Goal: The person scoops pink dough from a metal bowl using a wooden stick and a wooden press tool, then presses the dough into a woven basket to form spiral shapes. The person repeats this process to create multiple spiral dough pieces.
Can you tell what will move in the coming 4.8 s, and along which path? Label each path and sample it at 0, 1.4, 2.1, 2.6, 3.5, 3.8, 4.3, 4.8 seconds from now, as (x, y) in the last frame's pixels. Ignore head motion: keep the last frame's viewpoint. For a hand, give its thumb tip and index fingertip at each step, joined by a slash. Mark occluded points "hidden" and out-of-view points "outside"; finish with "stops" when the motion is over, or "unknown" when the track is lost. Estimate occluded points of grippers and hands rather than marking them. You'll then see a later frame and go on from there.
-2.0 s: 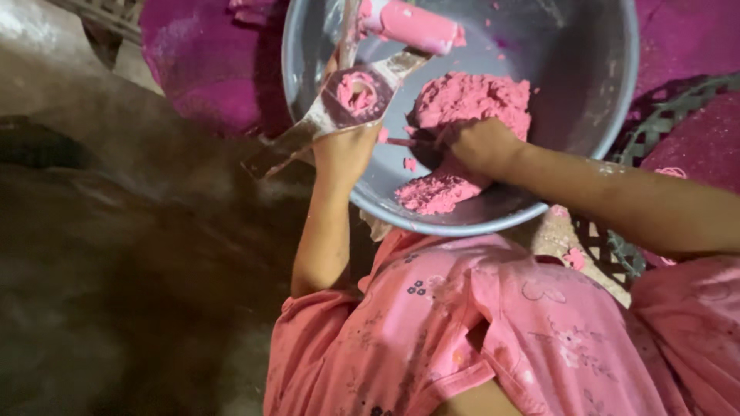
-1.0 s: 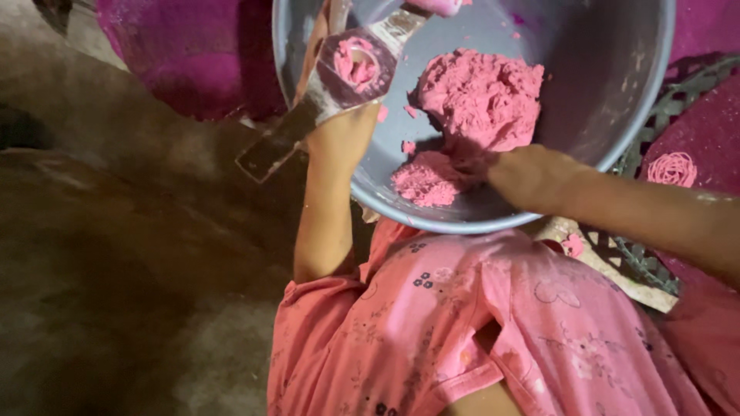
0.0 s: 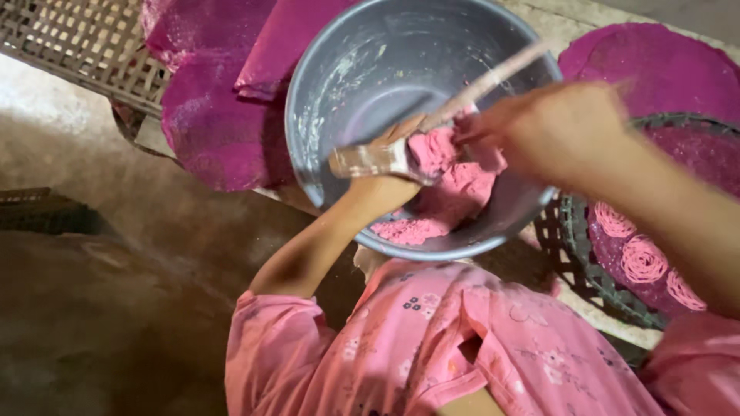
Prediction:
wooden dough press: (422, 150) (375, 142) (357, 123) (369, 111) (539, 199) (572, 282) (652, 268) outside
flat wooden stick: (491, 129) (486, 142) (442, 117) (443, 119) (509, 159) stops
dark woven basket with purple liner: (671, 220) (671, 220) (671, 220) (671, 220) (671, 220) (671, 220) (671, 220) (621, 214)
left hand: (438, 166)/(428, 109) (392, 156)/(389, 133) (381, 138)/(385, 116) (378, 116)/(364, 77) (496, 240)/(508, 192) (535, 295)/(549, 258) (596, 273)/(600, 256) (557, 116)/(563, 103)
right hand: (513, 152)/(503, 151) (525, 142)/(533, 142) (496, 140)/(487, 119) (453, 148)/(445, 121) (680, 171)/(674, 94) (619, 327)/(629, 309) (692, 368)/(630, 314) (723, 363)/(714, 311)

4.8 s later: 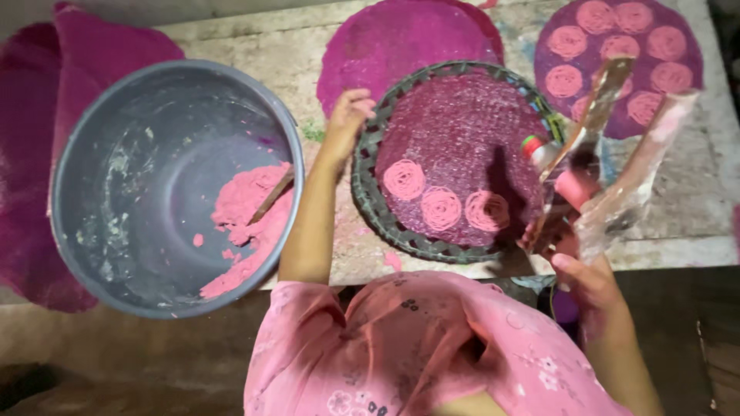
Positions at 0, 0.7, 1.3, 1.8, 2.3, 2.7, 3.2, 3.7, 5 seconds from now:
wooden dough press: (592, 191) (571, 177) (470, 202) (461, 162) (458, 159) (457, 153) (482, 149) (495, 123) (501, 133)
dark woven basket with purple liner: (460, 162) (473, 171) (460, 163) stops
left hand: (364, 106)/(367, 92) (401, 191)/(382, 166) (376, 147)/(405, 111) (366, 114)/(379, 105) (360, 103)/(376, 101) (360, 94)/(376, 96) (407, 114)/(442, 125) (400, 151)/(387, 130) (419, 80)/(435, 89)
right hand: (557, 262)/(545, 216) (552, 244)/(534, 198) (529, 219)/(479, 234) (511, 184)/(504, 225) (500, 178)/(499, 222) (499, 172)/(497, 212) (523, 168)/(525, 197) (529, 144)/(515, 175) (537, 153)/(548, 189)

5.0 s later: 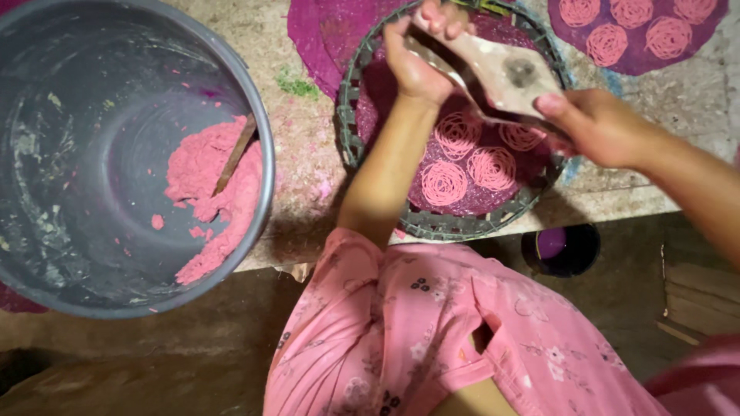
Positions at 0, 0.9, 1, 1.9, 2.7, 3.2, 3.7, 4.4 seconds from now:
wooden dough press: (503, 75) (514, 84) (515, 77) (417, 59) (407, 45) (439, 38) outside (232, 283)
left hand: (406, 10)/(426, 22) (440, 73)/(451, 91) (437, 68)/(446, 82) (292, 3)/(330, 24) outside/(317, 4) (363, 4)/(411, 36) (367, 37)/(357, 13) (259, 321)/(269, 304)
right hand: (544, 97)/(550, 137) (553, 111)/(552, 150) (547, 105)/(551, 145) (451, 63)/(472, 94) (444, 54)/(454, 74) (478, 49)/(490, 75) (472, 8)/(474, 39) (302, 255)/(316, 223)

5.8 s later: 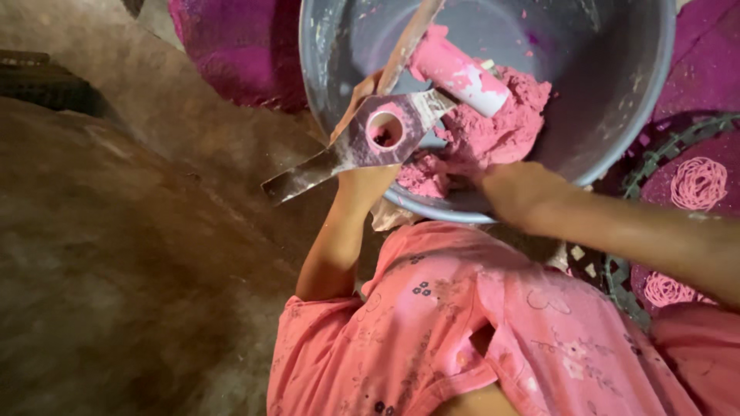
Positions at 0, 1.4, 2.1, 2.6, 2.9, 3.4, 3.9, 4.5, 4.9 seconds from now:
wooden dough press: (387, 125) (415, 100) (432, 98) (396, 36) (417, 34) (441, 88) (438, 89) (401, 32) (417, 18)
flat wooden stick: (468, 181) (524, 106) (478, 114) (457, 122) (488, 95) (479, 100) (468, 88) (452, 87) (503, 143)
left hand: (418, 122)/(402, 96) (437, 129)/(429, 76) (453, 114)/(456, 48) (411, 51)/outside (431, 48)/outside (457, 114)/(455, 46) (457, 123)/(460, 59) (414, 57)/outside (416, 85)/(422, 56)
right hand: (498, 194)/(492, 192) (628, 130)/(607, 109) (512, 139)/(492, 107) (493, 150)/(481, 114) (500, 115)/(498, 79) (506, 122)/(502, 109) (506, 124)/(504, 106) (476, 118)/(474, 86) (530, 127)/(540, 71)

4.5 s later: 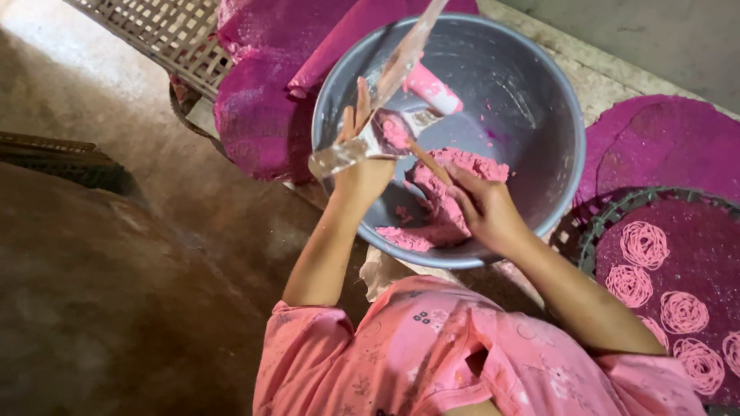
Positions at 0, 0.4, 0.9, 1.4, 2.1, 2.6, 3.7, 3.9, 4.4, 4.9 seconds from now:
wooden dough press: (390, 125) (403, 117) (617, 295) (653, 324) outside (666, 316) (659, 299) (671, 313) (671, 316) (671, 328)
flat wooden stick: (430, 164) (475, 206) stops
dark woven basket with purple liner: (676, 295) (676, 295) (676, 295) (676, 295) (619, 290) (697, 307) stops
left hand: (400, 143)/(368, 86) (403, 165)/(407, 144) (552, 303)/(555, 266) (604, 333)/(619, 314) (523, 230)/(528, 203) (592, 212)/(632, 195) (611, 181)/(631, 192) (613, 195)/(634, 205) (617, 198)/(637, 208) (575, 257)/(556, 275)
right hand: (452, 189)/(448, 165) (495, 194)/(494, 151) (714, 346)/outside (698, 409)/(689, 329) (674, 415)/(689, 365) (722, 396)/(629, 348) (689, 351)/(641, 374) (709, 365)/(659, 399) (703, 366)/(658, 399) (721, 385)/(663, 406)

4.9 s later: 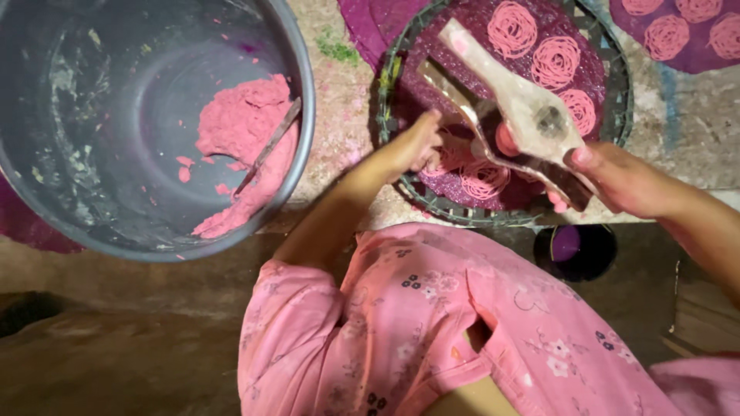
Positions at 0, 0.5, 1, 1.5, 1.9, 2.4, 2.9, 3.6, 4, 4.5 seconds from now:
wooden dough press: (527, 124) (537, 87) (508, 83) (508, 79) (504, 74) (529, 69) (545, 39) (459, 55) (465, 48) (466, 47)
left hand: (435, 107)/(441, 130) (420, 96)/(424, 70) outside/(426, 4) outside/(418, 6) outside (453, 14)/(486, 42) (444, 79)/(446, 48) outside/(369, 13) outside/(369, 9) outside/(376, 3)
right hand: (578, 150)/(554, 193) (579, 121)/(542, 156) (552, 101)/(541, 142) (552, 95)/(551, 142) (547, 92)/(546, 136) (575, 87)/(570, 118) (578, 68)/(577, 103) (496, 61)/(509, 90) (506, 50)/(519, 79) (507, 51)/(518, 71)

